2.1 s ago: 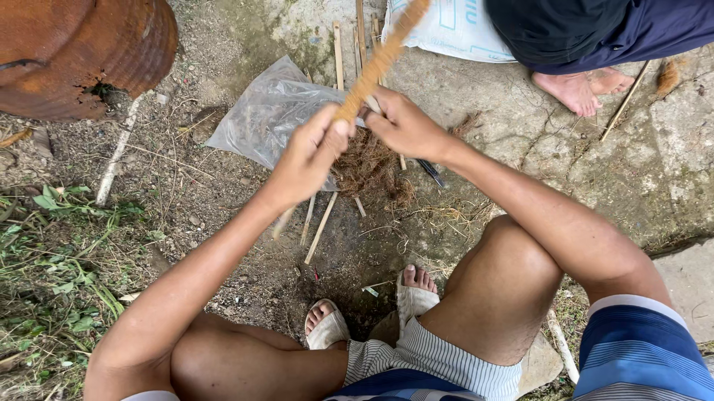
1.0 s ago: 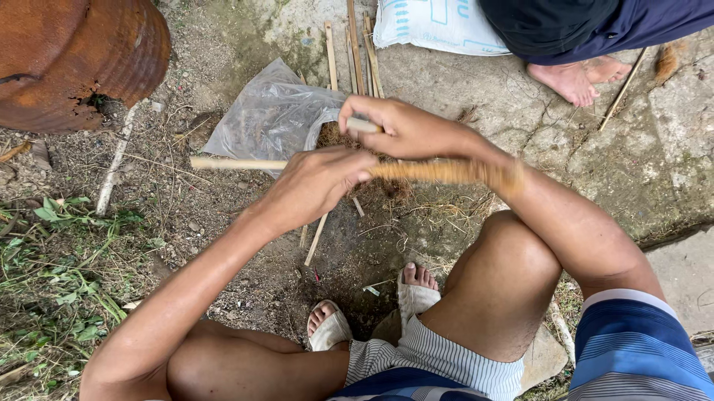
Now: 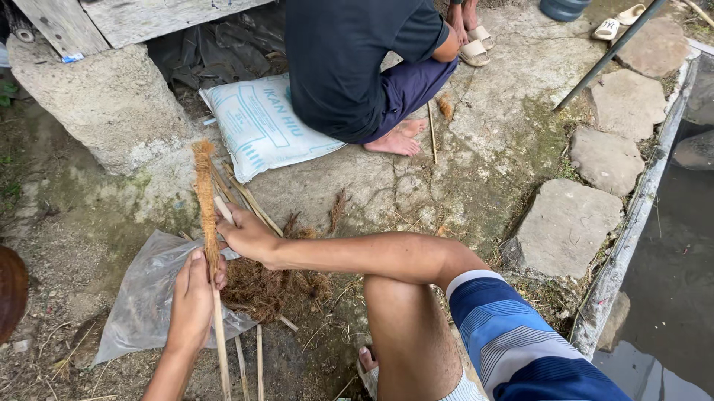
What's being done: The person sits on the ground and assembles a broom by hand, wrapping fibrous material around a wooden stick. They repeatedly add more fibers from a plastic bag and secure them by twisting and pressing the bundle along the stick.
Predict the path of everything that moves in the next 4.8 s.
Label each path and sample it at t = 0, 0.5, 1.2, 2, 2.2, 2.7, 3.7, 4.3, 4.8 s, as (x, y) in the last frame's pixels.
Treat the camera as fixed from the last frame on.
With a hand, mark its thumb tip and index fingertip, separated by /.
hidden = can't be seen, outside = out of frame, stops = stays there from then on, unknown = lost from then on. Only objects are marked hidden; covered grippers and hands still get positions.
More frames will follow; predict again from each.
fiber-wrapped wooden stick: (212, 262) (206, 257) (214, 254) (231, 244) (231, 252) (247, 258) (290, 207) (235, 247) (271, 212)
short flat bamboo stick: (224, 211) (206, 209) (206, 221) (218, 219) (226, 227) (242, 229) (270, 206) (215, 241) (263, 202)
left hand: (200, 251)/(221, 259) (211, 255)/(207, 253) (216, 268)/(197, 259) (216, 279)/(234, 289) (214, 280)/(226, 285) (237, 277)/(239, 270) (233, 312)/(225, 296) (222, 330)/(219, 309) (237, 308)/(240, 294)
right hand: (217, 225)/(214, 206) (210, 229)/(204, 229) (208, 233)/(201, 244) (219, 232)/(217, 242) (222, 227)/(218, 235) (236, 243)/(225, 245) (278, 215)/(289, 219) (224, 253)/(216, 255) (265, 213)/(258, 216)

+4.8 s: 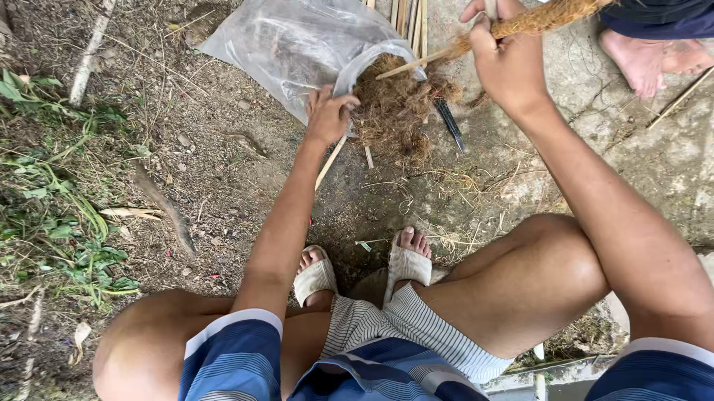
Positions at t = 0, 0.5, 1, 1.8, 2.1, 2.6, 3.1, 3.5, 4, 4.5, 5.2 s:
fiber-wrapped wooden stick: (485, 35) (503, 33) (488, 49) (503, 50) (516, 35) (531, 26) (441, 100) (430, 91) (443, 85) stops
short flat bamboo stick: (491, 11) (519, 8) (484, 25) (499, 19) outside outside (432, 62) (417, 63) (437, 52) (436, 55) (445, 46)
clear plastic bag of fibers: (307, 50) (295, 47) (275, 42) stops
small tuft of brown fibers: hidden hidden hidden hidden (356, 76) (357, 39) (367, 43) (383, 57) (410, 62) (400, 60) (374, 35)
left hand: (348, 108)/(359, 96) (337, 78)/(302, 61) (358, 94)/(352, 66) (360, 81)/(337, 64) (374, 97)/(364, 77) (369, 47)/(339, 14) (369, 51)/(363, 9) (384, 50)/(396, 37) (406, 59)/(417, 52) (398, 59)/(404, 43) (379, 40)/(376, 23)
right hand: (477, 29)/(467, 27) (511, 13)/(491, 15) (478, 35)/(469, 42) (487, 38)/(465, 29) (500, 25)/(476, 15) (521, 14)/(497, 5) (431, 84)/(419, 83) (419, 85)/(405, 88) (429, 71)/(415, 77) (429, 77)/(422, 68) (433, 68)/(430, 85)

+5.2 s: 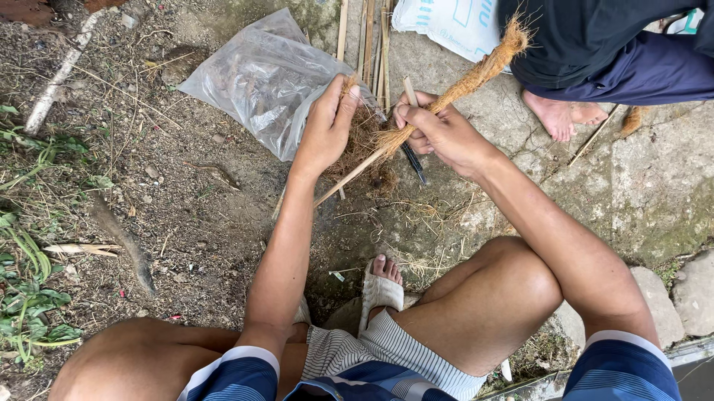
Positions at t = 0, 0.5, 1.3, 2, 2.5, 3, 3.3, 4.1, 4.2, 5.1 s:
fiber-wrapped wooden stick: (415, 125) (432, 118) (411, 128) (412, 125) (434, 115) (423, 107) (401, 132) (376, 180) (378, 184) (391, 135)
short flat bamboo stick: (411, 95) (448, 75) (409, 95) (404, 98) (435, 80) (441, 74) (426, 134) (370, 240) (372, 236) (404, 120)
small tuft of brown fibers: (351, 84) (292, 61) (335, 74) (377, 104) (348, 84) (362, 88) (380, 104) (378, 166) (377, 170) (374, 113)
left hand: (357, 87)/(353, 74) (296, 69)/(306, 69) (337, 83)/(340, 75) (376, 108)/(372, 101) (351, 90)/(353, 86) (367, 93)/(362, 46) (378, 112)/(378, 99) (376, 170)/(368, 158) (373, 175)/(371, 160) (369, 120)/(365, 81)
right hand: (402, 112)/(400, 125) (435, 96)/(432, 106) (403, 116)/(401, 126) (395, 117)/(401, 115) (423, 102)/(423, 105) (419, 87)/(412, 53) (408, 126)/(412, 83) (368, 201)/(376, 213) (372, 199)/(381, 209) (387, 124)/(389, 120)

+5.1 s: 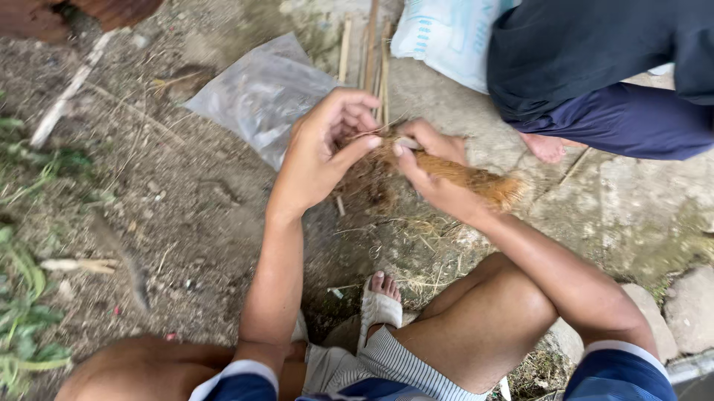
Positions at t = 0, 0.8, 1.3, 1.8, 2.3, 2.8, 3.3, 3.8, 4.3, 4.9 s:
fiber-wrapped wooden stick: (396, 156) (401, 150) (402, 153) (406, 151) (410, 150) (409, 148) (410, 147) (408, 150) (410, 144) (423, 134)
short flat bamboo stick: (408, 143) (401, 137) (418, 135) (422, 128) (423, 129) (420, 126) (420, 122) (414, 127) (424, 118) (438, 108)
small tuft of brown fibers: (382, 136) (388, 138) (391, 140) (383, 135) (396, 135) (395, 133) (396, 129) (389, 128) (381, 123) (311, 112)
left hand: (377, 142)/(374, 106) (382, 134)/(376, 129) (385, 137)/(390, 125) (377, 127)/(373, 122) (395, 141)/(393, 127) (398, 137)/(395, 127) (399, 139)/(391, 124) (389, 140)/(382, 125) (379, 130)/(387, 117) (314, 118)/(310, 110)
right hand: (392, 146)/(394, 142) (387, 149)/(386, 142) (403, 142)/(406, 140) (405, 138)/(409, 143) (408, 139)/(414, 144) (406, 136)/(411, 140) (407, 132)/(416, 140) (400, 138)/(408, 144) (407, 129)/(422, 140) (425, 120)/(422, 110)

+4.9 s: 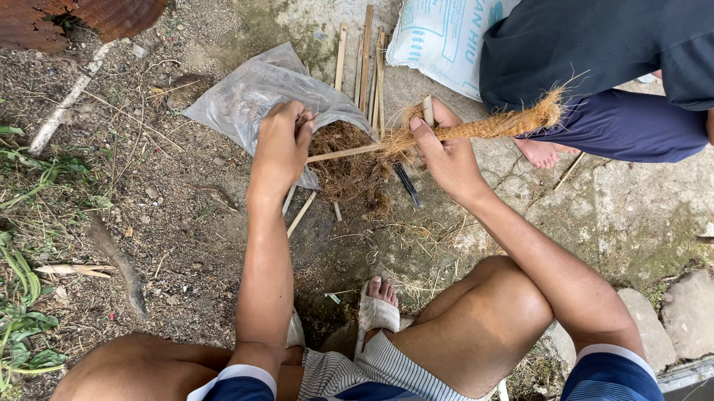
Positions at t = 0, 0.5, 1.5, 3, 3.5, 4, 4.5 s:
fiber-wrapped wooden stick: (415, 138) (421, 136) (401, 154) (425, 140) (393, 165) (385, 178) (392, 179)
short flat bamboo stick: (428, 113) (432, 109) (416, 126) (440, 113) (417, 203) (394, 234) (406, 228)
small tuft of brown fibers: (306, 117) (328, 120) (384, 128) (270, 93) (379, 149) (396, 170) hidden
left hand: (309, 123)/(304, 115) (307, 166)/(304, 163) (384, 121)/(383, 115) (262, 82)/(263, 92) (376, 157)/(377, 138) (391, 180)/(396, 166) (391, 182)/(408, 150)
right hand: (416, 125)/(413, 115) (416, 118)/(418, 126) (401, 137)/(400, 130) (424, 123)/(419, 117) (397, 190)/(420, 184) (379, 205)/(419, 208) (388, 210)/(430, 207)

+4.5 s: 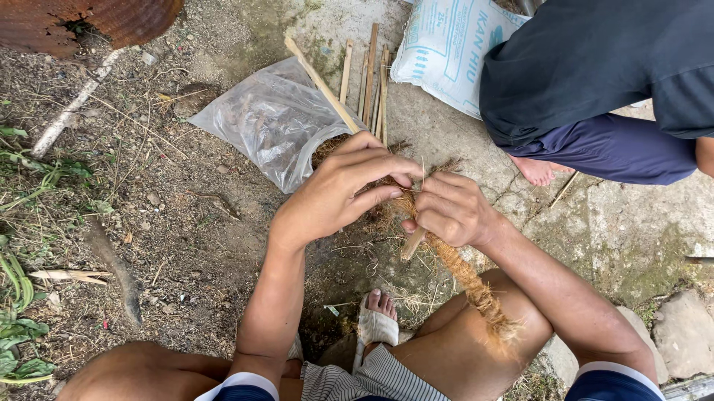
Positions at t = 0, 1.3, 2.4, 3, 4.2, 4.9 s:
fiber-wrapped wooden stick: (402, 195) (416, 166) (400, 165) (403, 163) (411, 170) (469, 191)
short flat bamboo stick: (413, 243) (448, 150) (414, 126) (408, 128) hidden (476, 159)
left hand: (402, 198)/(420, 167) (416, 171)/(422, 145) (388, 152)/(400, 175) (399, 166)/(400, 185) (417, 174)/(413, 168) (416, 185)/(426, 181)
right hand: (395, 224)/(437, 223) (429, 155)/(435, 148) (407, 141)/(407, 152) (400, 146)/(404, 157) (417, 159)/(415, 176) (471, 176)/(470, 185)

